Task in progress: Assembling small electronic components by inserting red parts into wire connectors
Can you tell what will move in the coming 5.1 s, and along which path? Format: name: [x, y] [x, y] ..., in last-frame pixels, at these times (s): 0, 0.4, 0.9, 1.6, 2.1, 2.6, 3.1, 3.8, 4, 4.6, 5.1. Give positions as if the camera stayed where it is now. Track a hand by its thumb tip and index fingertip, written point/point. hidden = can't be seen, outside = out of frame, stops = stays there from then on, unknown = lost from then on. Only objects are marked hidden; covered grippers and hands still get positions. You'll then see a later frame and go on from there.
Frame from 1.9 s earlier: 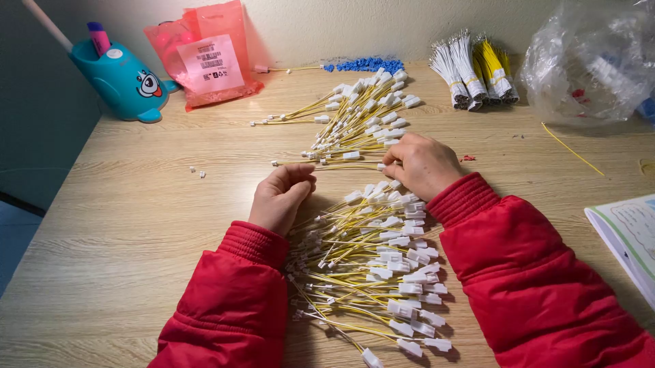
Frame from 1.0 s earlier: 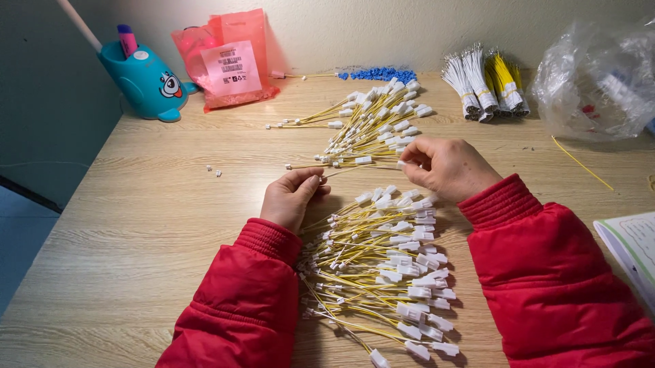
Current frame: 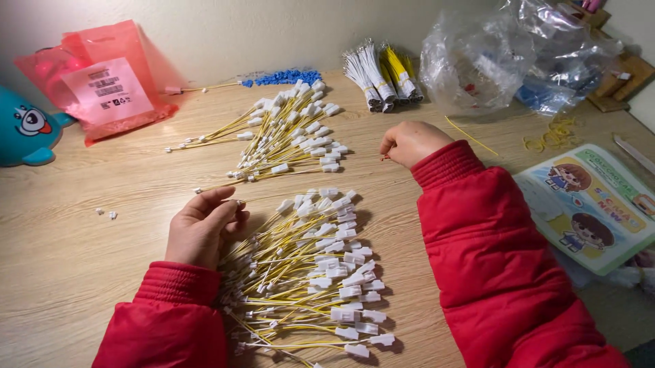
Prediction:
yellow wire with white connectors: [287, 195] [288, 196] [288, 199] [271, 200] [266, 200] [267, 204] [264, 206] [260, 208] stops
tiny red plastic insert: hidden hidden [380, 163] [290, 182] [280, 199] [276, 202] [271, 194] [263, 202] stops
left hand: [237, 204]/[232, 190] [239, 204]/[235, 192] [240, 205]/[236, 193] [242, 202]/[240, 190] [254, 200]/[250, 189] [262, 203]/[257, 190] [265, 204]/[265, 195] [268, 203]/[272, 200] stops
right hand: [393, 151]/[385, 156] [390, 156]/[383, 159] [381, 157]/[381, 159] [290, 180]/[292, 180] [282, 201]/[278, 190] [278, 206]/[274, 190] [274, 197]/[272, 190] [263, 199]/[261, 196] [259, 204]/[255, 200] [258, 204]/[254, 203] [266, 204]/[261, 201]

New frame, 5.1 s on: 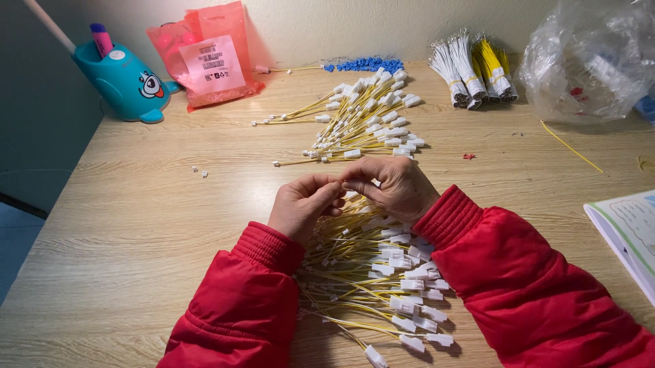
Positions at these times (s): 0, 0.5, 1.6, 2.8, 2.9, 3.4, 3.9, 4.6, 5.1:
left hand: [341, 186]/[341, 182] [332, 182]/[329, 168] [335, 189]/[325, 165] [334, 201]/[339, 191] [329, 194]/[336, 192] [315, 178]/[311, 160] [319, 177]/[318, 166] stops
right hand: [344, 183]/[339, 180] [344, 184]/[341, 180] [340, 189]/[338, 190] [395, 153]/[392, 150] [395, 158]/[394, 158] [392, 159]/[399, 157] [386, 161]/[395, 161] [385, 161]/[391, 160] [385, 168]/[391, 167]

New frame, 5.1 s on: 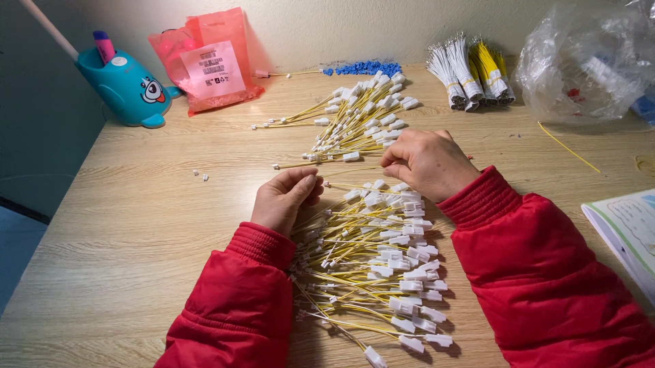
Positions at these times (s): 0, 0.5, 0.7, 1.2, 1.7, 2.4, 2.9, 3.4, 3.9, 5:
yellow wire with white connectors: [354, 171] [358, 176] [358, 174] [359, 177] [360, 177] [361, 180] [362, 180] [362, 181] [362, 181] [345, 183]
tiny red plastic insert: hidden hidden hidden hidden hidden hidden hidden [447, 164] [441, 153] [343, 182]
left hand: [315, 179]/[315, 170] [315, 182]/[312, 173] [316, 183]/[312, 173] [318, 183]/[316, 174] [319, 184]/[318, 176] [320, 185]/[319, 178] [321, 186]/[320, 178] [321, 186]/[320, 178] [321, 186]/[320, 176] [333, 184]/[326, 169]
right hand: [382, 171]/[388, 169] [470, 137]/[472, 139] [471, 150]/[471, 153] [467, 159]/[457, 158] [461, 167]/[459, 165] [455, 157]/[452, 164] [456, 160]/[454, 172] [453, 160]/[453, 167] [443, 148]/[447, 156] [348, 185]/[345, 177]

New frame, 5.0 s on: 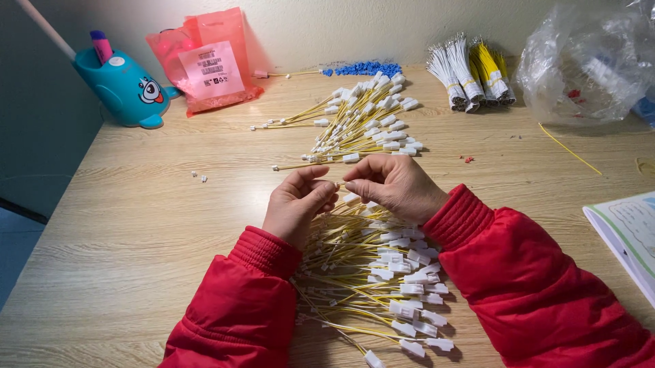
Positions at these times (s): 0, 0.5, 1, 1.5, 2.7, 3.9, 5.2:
left hand: [333, 185]/[326, 170] [335, 187]/[328, 169] [334, 189]/[328, 169] [334, 190]/[327, 169] [330, 189]/[326, 169] [335, 191]/[329, 166] [331, 200]/[338, 192]
right hand: [348, 186]/[345, 178] [341, 188]/[341, 184] [338, 187]/[339, 187] [335, 190]/[337, 191] [341, 186]/[337, 186] [347, 189]/[341, 187] [403, 159]/[405, 151]

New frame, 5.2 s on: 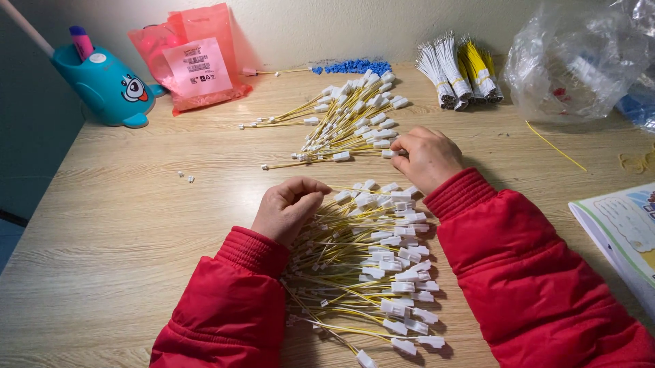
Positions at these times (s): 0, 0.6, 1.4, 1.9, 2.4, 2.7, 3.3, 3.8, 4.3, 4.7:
yellow wire with white connectors: [306, 162] [304, 162] [329, 169] [333, 166] [349, 159] [353, 158] [351, 166] [351, 172] [355, 181] [355, 184]
left hand: [321, 200]/[328, 192] [299, 193]/[296, 161] [290, 174]/[293, 160] [312, 187]/[314, 165] [370, 227]/[354, 194] [313, 183]/[304, 171] [302, 174]/[304, 167] [302, 176]/[302, 170] [308, 183]/[304, 171] [304, 182]/[305, 175]
right hand: [394, 158]/[395, 150] [344, 167]/[343, 159] [382, 175]/[372, 176] [376, 168]/[371, 181] [390, 148]/[381, 157] [395, 148]/[390, 161] [399, 150]/[394, 155] [395, 166]/[392, 148] [457, 143]/[451, 144] [455, 148]/[450, 149]

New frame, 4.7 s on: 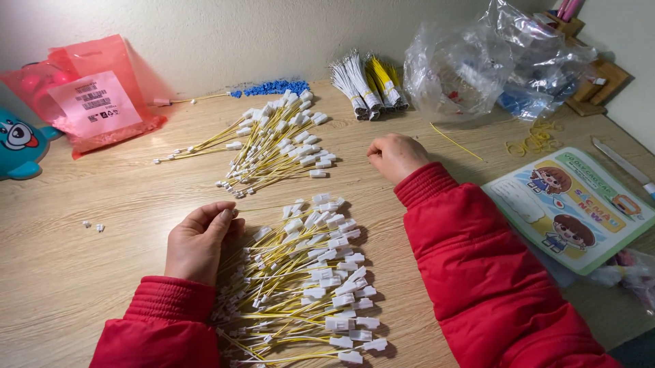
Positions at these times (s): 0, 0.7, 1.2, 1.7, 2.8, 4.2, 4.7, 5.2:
yellow wire with white connectors: [280, 205] [280, 207] [263, 205] [260, 208] [256, 218] stops
tiny red plastic insert: [368, 155] [363, 150] [266, 203] [246, 212] [246, 221] hidden hidden hidden
left hand: [229, 212]/[230, 205] [232, 213]/[233, 205] [234, 211]/[227, 198] [244, 211]/[238, 199] [249, 216]/[246, 202] [260, 221]/[263, 219] [255, 217]/[259, 215] [254, 216]/[257, 217]
right hand: [374, 156]/[370, 157] [363, 149]/[367, 152] [266, 207]/[267, 199] [245, 214]/[248, 207] [241, 221]/[241, 221] [247, 230]/[243, 227] [243, 226]/[236, 224] [244, 226]/[238, 224]

